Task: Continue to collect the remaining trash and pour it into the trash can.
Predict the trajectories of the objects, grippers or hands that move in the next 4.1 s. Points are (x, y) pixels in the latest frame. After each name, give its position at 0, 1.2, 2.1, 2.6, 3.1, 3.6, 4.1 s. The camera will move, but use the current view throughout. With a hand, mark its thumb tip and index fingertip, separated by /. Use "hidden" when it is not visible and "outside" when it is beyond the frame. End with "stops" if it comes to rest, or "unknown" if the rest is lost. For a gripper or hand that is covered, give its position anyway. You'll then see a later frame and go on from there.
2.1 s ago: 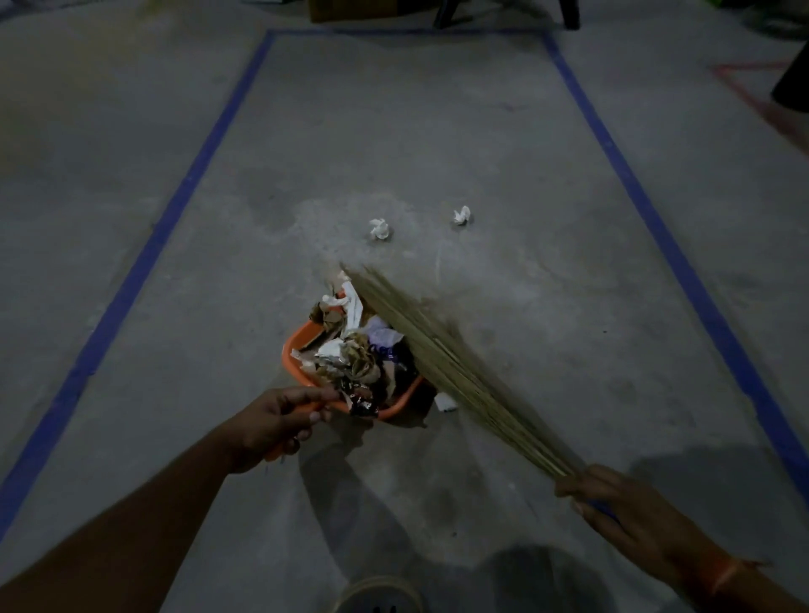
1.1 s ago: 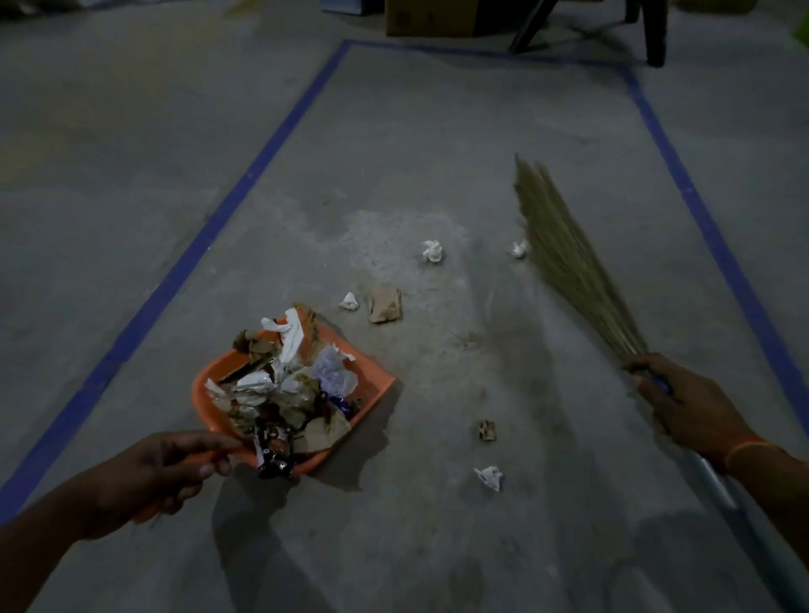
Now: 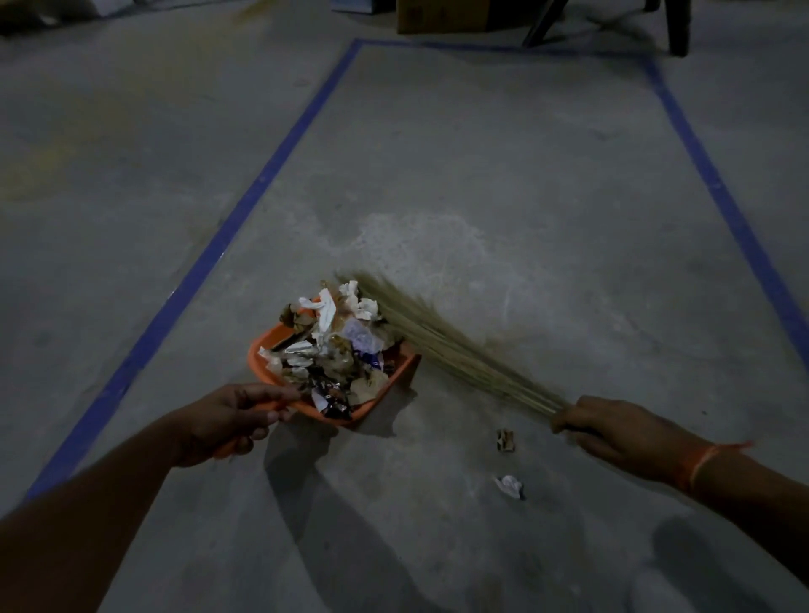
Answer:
orange dustpan: (334, 361) (451, 197) outside outside outside outside outside
grass broom with blue handle: (525, 394) (724, 310) outside outside outside outside outside
pile of mixed paper trash: (326, 354) (423, 226) outside outside outside outside outside
crumpled white paper ball: (364, 308) (463, 200) outside outside outside hidden hidden
dark foil wrapper: (331, 396) (406, 304) outside outside outside outside outside
left hand: (272, 420)/(296, 397) (386, 247)/(413, 232) outside outside outside outside outside
right hand: (571, 433)/(553, 427) outside/(764, 359) outside outside outside outside outside

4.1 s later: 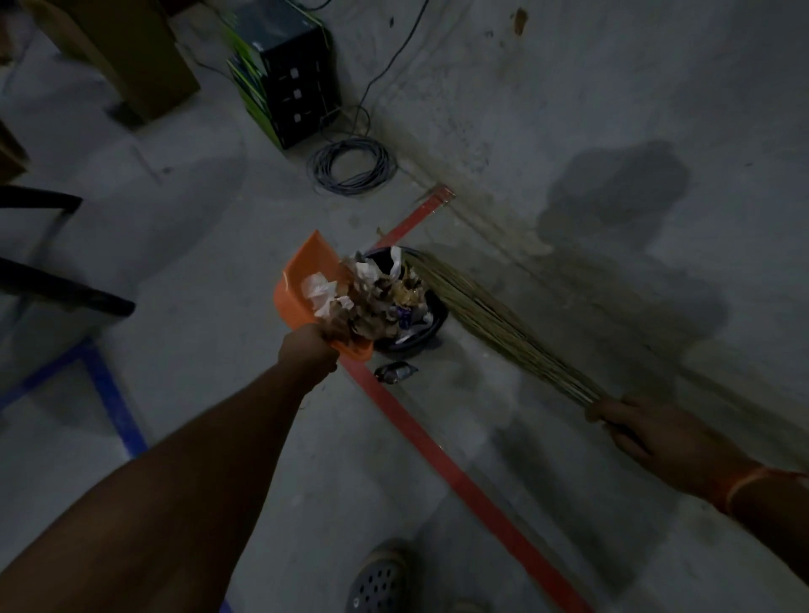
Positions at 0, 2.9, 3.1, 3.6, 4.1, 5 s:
orange dustpan: (319, 293) (288, 284) (272, 299) (161, 487) outside hidden
grass broom with blue handle: (566, 379) (582, 447) (578, 453) outside outside hidden
left hand: (326, 357)/(347, 339) (296, 340)/(308, 320) (278, 375)/(299, 352) (178, 590)/(200, 547) outside unknown
right hand: (608, 431)/(590, 419) (630, 505)/(591, 479) (610, 509)/(587, 491) outside outside unknown

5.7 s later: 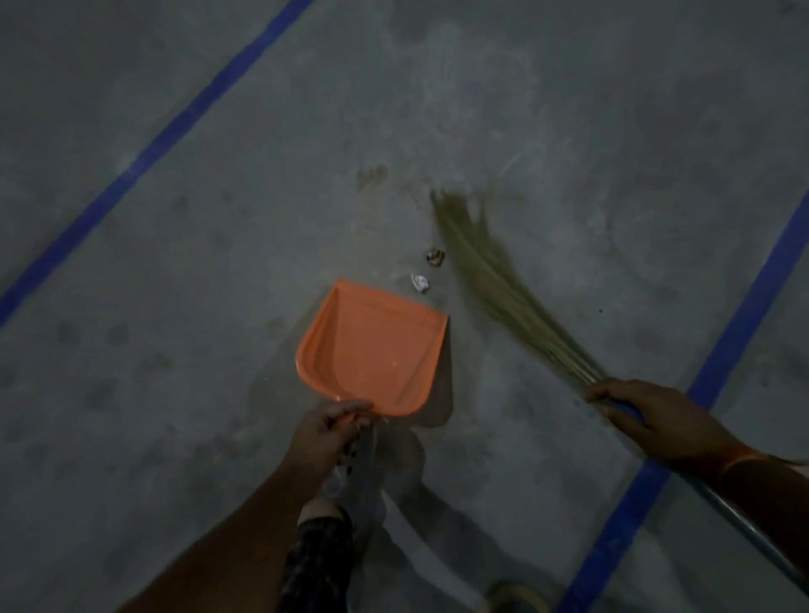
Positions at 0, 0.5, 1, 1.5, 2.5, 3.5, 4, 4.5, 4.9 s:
orange dustpan: (374, 349) (388, 302) (457, 181) outside outside outside outside outside outside
grass broom with blue handle: (584, 370) (593, 398) (724, 357) outside outside outside outside outside outside
white paper scrap: (420, 283) (403, 276) (449, 208) outside outside hidden hidden hidden hidden
small brown scrap: (435, 257) (411, 266) (454, 192) outside outside hidden hidden hidden hidden
left hand: (356, 426)/(368, 409) (361, 368)/(381, 353) (410, 271)/(444, 254) outside outside outside outside outside outside
right hand: (605, 406)/(589, 403) (641, 442)/(602, 427) outside/(748, 415) outside outside outside outside outside outside

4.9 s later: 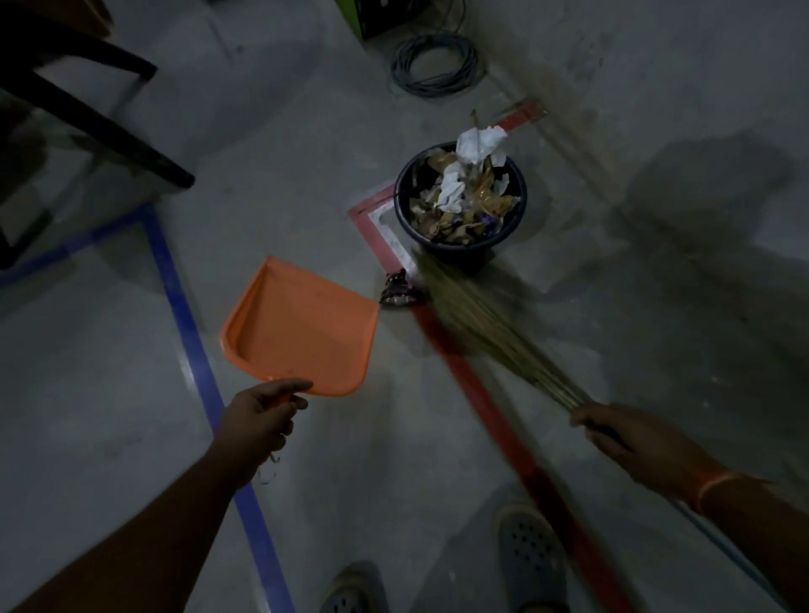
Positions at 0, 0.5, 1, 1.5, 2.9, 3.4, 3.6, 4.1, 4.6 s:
orange dustpan: (303, 329) (365, 347) (348, 349) (305, 307) (359, 109) (331, 90) (318, 80) (254, 103) (101, 100)
grass broom with blue handle: (569, 397) (514, 371) (517, 394) (512, 382) (708, 270) (669, 291) (650, 302) (588, 335) (245, 282)
dark foil wrapper: (399, 297) (387, 315) (348, 324) (311, 282) hidden hidden hidden hidden hidden
shiny foil wrapper: (398, 282) (386, 301) (361, 315) (320, 263) (503, 89) hidden hidden hidden hidden
left hand: (290, 408)/(308, 385) (356, 394)/(367, 382) (338, 398)/(349, 385) (291, 378)/(310, 357) (355, 186)/(381, 171) unknown
right hand: (593, 439)/(575, 426) (537, 396)/(526, 390) (552, 430)/(539, 421) (549, 420)/(536, 413) (783, 318)/(748, 314) unknown

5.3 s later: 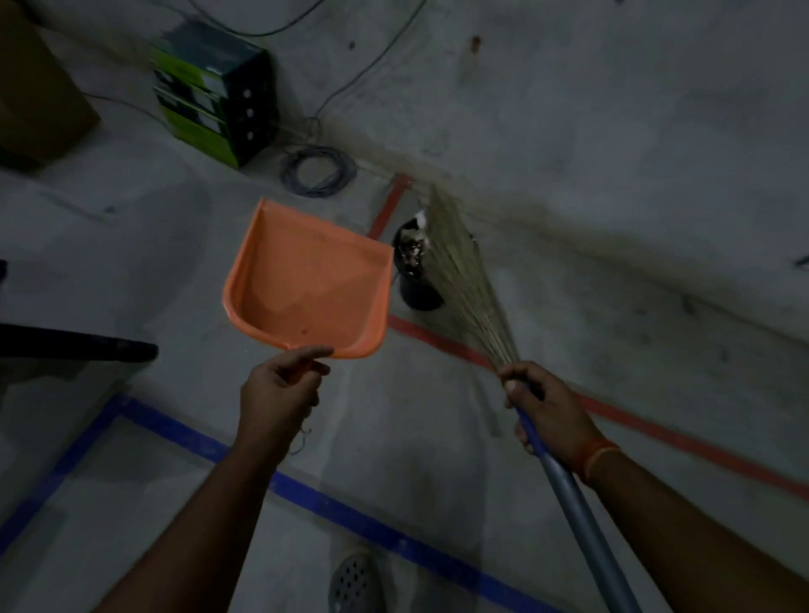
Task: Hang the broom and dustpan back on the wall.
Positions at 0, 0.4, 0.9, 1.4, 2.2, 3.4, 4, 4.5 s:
orange dustpan: (311, 281) (491, 307) outside outside hidden hidden hidden hidden
grass broom with blue handle: (508, 364) (741, 476) outside outside hidden hidden hidden hidden
left hand: (311, 377)/(328, 350) (471, 471)/(502, 426) outside outside unknown
right hand: (512, 384)/(503, 377) (743, 512)/(728, 500) outside outside unknown

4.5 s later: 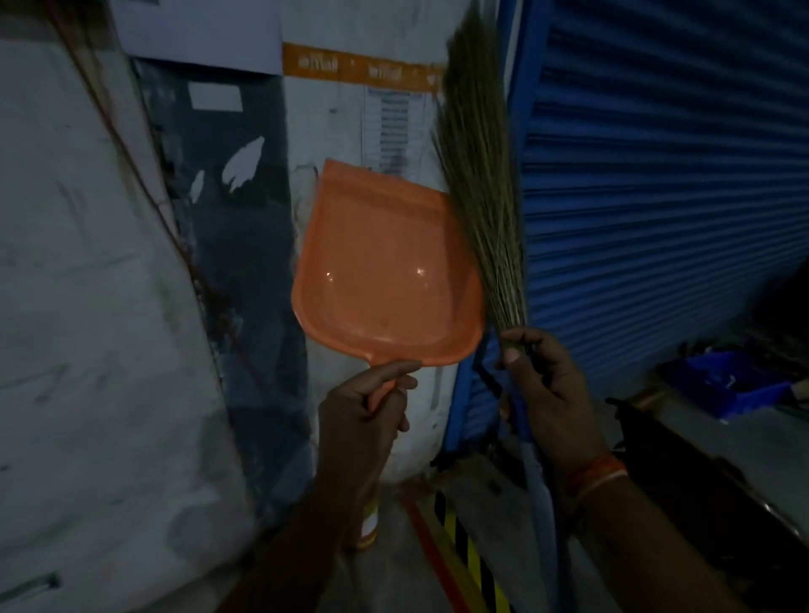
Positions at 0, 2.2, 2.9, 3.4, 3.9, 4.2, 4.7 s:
orange dustpan: (389, 268) (465, 131) (461, 128) (466, 128) (450, 100) (426, 34) (404, 3)
grass broom with blue handle: (512, 329) (520, 88) (519, 83) (520, 86) (514, 63) outside outside
left hand: (391, 391)/(413, 368) (435, 34)/(446, 31) outside outside outside outside outside
right hand: (514, 349)/(501, 340) (500, 113)/(503, 93) (498, 107)/(498, 89) (500, 106)/(500, 90) (490, 88)/(489, 67) (488, 23)/(488, 2) outside

